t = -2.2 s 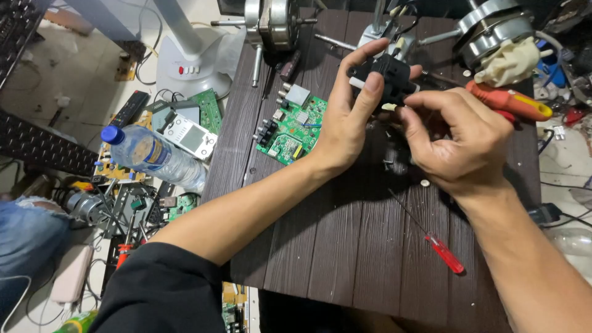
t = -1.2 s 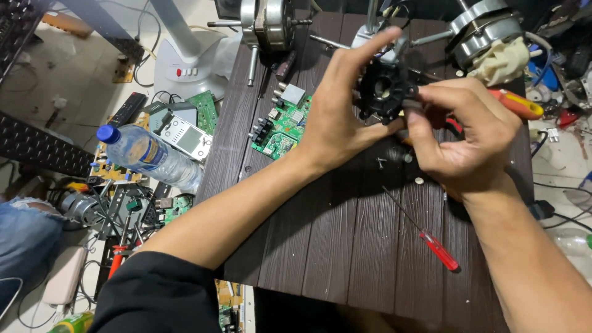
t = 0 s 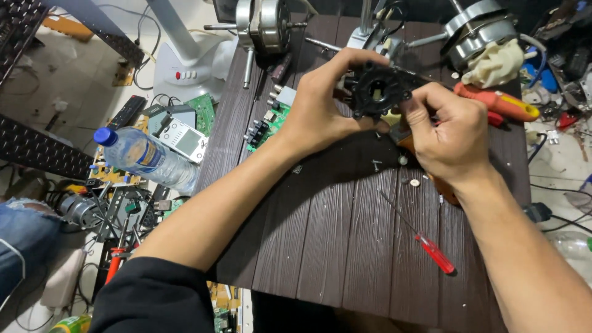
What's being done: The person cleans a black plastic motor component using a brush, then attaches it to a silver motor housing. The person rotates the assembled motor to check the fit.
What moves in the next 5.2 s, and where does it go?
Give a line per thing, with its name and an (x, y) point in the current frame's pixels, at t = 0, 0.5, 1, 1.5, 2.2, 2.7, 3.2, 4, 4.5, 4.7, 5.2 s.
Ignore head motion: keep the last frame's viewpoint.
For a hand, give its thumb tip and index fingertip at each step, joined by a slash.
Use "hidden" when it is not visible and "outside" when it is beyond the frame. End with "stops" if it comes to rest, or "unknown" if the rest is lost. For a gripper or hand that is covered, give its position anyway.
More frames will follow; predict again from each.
left hand: (390, 127)/(383, 66) (390, 128)/(381, 67) (391, 128)/(382, 68) (389, 131)/(382, 71) (381, 137)/(378, 60) (390, 121)/(375, 42) (384, 115)/(383, 46) (391, 119)/(385, 52) (380, 119)/(384, 53) (382, 120)/(384, 57) (396, 132)/(386, 57)
right hand: (403, 97)/(407, 114) (402, 106)/(406, 101) (400, 108)/(406, 96) (403, 116)/(408, 100) (403, 106)/(402, 104) (405, 106)/(405, 101) (402, 112)/(403, 97) (407, 114)/(404, 101) (406, 117)/(403, 104) (397, 111)/(400, 111) (409, 105)/(427, 136)

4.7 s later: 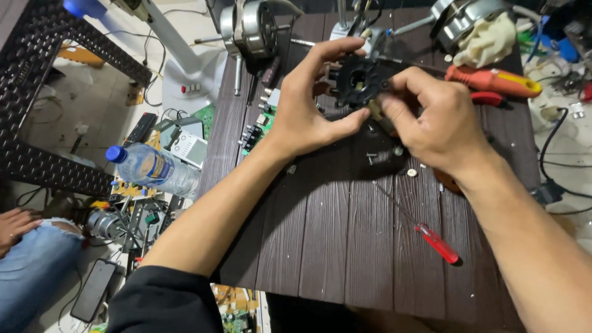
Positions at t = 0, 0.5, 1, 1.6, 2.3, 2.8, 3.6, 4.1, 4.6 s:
left hand: (365, 109)/(358, 46) (379, 120)/(360, 45) (376, 117)/(357, 45) (373, 110)/(355, 43) (372, 111)/(356, 46) (375, 111)/(357, 48) (374, 105)/(359, 52) (372, 103)/(359, 50) (375, 111)/(361, 54)
right hand: (385, 98)/(387, 99) (395, 91)/(416, 120) (382, 102)/(391, 88) (384, 102)/(386, 104) (380, 106)/(384, 97) (389, 91)/(412, 124) (382, 97)/(393, 92) (381, 100)/(388, 94) (388, 92)/(411, 124)

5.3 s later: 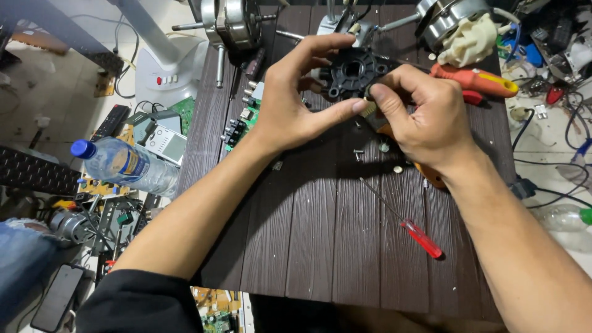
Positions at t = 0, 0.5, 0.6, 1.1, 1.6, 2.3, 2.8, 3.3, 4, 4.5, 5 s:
black plastic motor gearbox component: (354, 73) (353, 73) (354, 71) (351, 71) (355, 75) (362, 71) (358, 82) (357, 84) (350, 84) (347, 85) (353, 92)
left hand: (365, 102)/(351, 44) (363, 101)/(351, 43) (363, 100)/(350, 42) (361, 99)/(348, 35) (365, 107)/(351, 28) (365, 122)/(350, 30) (365, 118)/(346, 56) (363, 109)/(357, 58) (363, 116)/(360, 55) (351, 114)/(362, 55) (359, 120)/(370, 64)
right hand: (373, 88)/(379, 99) (371, 92)/(380, 114) (372, 98)/(380, 93) (372, 101)/(377, 94) (382, 84)/(387, 92) (387, 78)/(403, 110) (385, 83)/(396, 113) (381, 86)/(382, 93) (384, 83)/(383, 90) (375, 105)/(376, 92) (387, 89)/(404, 120)

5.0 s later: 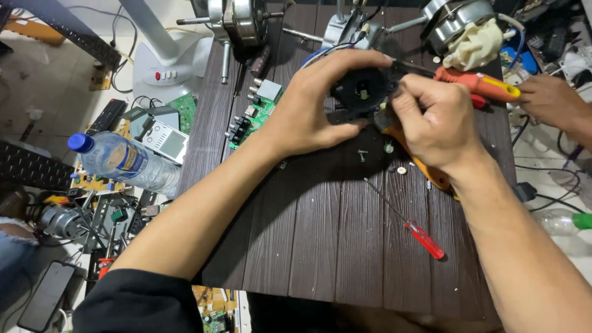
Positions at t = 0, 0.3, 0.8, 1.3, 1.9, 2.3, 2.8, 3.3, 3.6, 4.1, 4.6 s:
black plastic motor gearbox component: (362, 92) (368, 93) (362, 79) (365, 83) (338, 64) (330, 67) (357, 81) (357, 95) (356, 96) (352, 96) (346, 98)
orange-handled brush: (406, 143) (406, 143) (406, 143) (406, 143) (393, 137) (411, 102) (463, 48) (474, 78) (448, 79) (459, 100) (440, 116)
left hand: (368, 120)/(382, 64) (356, 117)/(378, 46) (363, 104)/(366, 35) (367, 104)/(366, 47) (343, 87)/(335, 25) (352, 88)/(338, 25) (378, 117)/(366, 52) (358, 124)/(374, 62) (343, 119)/(377, 68) (342, 120)/(369, 71) (342, 120)/(368, 73)
right hand: (394, 90)/(411, 122) (382, 131)/(392, 119) (388, 119)/(394, 100) (383, 86)/(392, 76) (374, 141)/(386, 103) (403, 97)/(393, 93) (430, 52)/(443, 41) (415, 77)/(458, 50) (403, 82)/(399, 69) (400, 84)/(404, 66) (376, 110)/(370, 96)

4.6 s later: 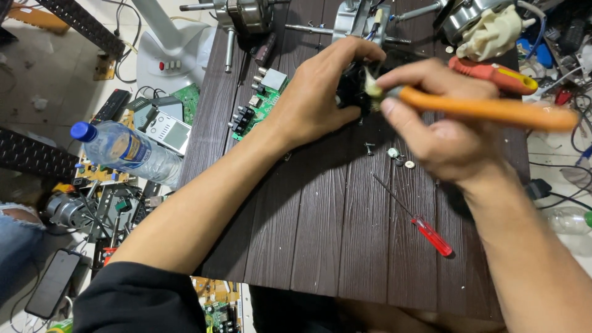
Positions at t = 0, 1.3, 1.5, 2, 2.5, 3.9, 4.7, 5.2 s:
black plastic motor gearbox component: (353, 87) (353, 88) (362, 88) (353, 84) (367, 89) (360, 85) (361, 86) (354, 82)
orange-handled brush: (453, 105) (445, 110) (468, 103) (438, 115) (476, 85) (443, 102) (458, 97) (430, 102)
left hand: (349, 111)/(378, 60) (351, 108)/(378, 67) (349, 111)/(375, 63) (356, 104)/(377, 66) (350, 114)/(379, 67) (351, 109)/(373, 60) (350, 110)/(365, 62) (362, 103)/(374, 71)
right hand: (385, 100)/(379, 84) (378, 101)/(376, 85) (410, 69)/(414, 54) (376, 99)/(370, 90) (421, 72)/(416, 65) (396, 72)/(408, 58) (410, 71)/(424, 45) (375, 84)/(379, 65)

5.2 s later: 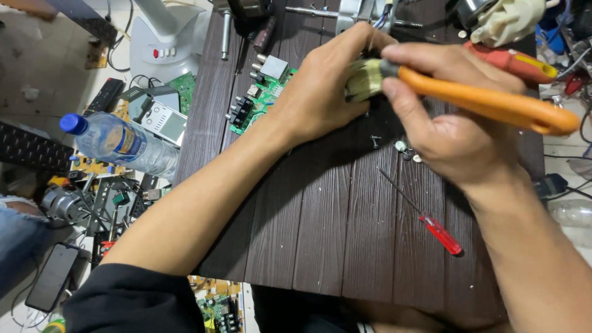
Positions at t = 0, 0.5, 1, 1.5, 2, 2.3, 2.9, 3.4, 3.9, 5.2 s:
black plastic motor gearbox component: (363, 69) (371, 74) (369, 69) (374, 77) (366, 76) (371, 71) (375, 56) (376, 53) (372, 59) (372, 69)
orange-handled brush: (451, 93) (482, 91) (460, 95) (492, 74) (483, 101) (487, 88) (423, 122) (432, 113) (435, 123) (490, 92)
left hand: (370, 93)/(385, 57) (354, 102)/(382, 44) (354, 100)/(384, 52) (355, 107)/(387, 56) (357, 105)/(386, 49) (358, 102)/(388, 48) (370, 95)/(389, 36) (365, 93)/(385, 39) (367, 96)/(388, 45) (360, 105)/(396, 37)
right hand: (387, 72)/(391, 51) (427, 54)/(432, 34) (392, 92)/(384, 91) (453, 49)/(444, 44) (433, 69)/(430, 40) (441, 46)/(437, 26) (374, 96)/(368, 77) (384, 91)/(380, 71) (386, 98)/(375, 89) (448, 58)/(454, 30)

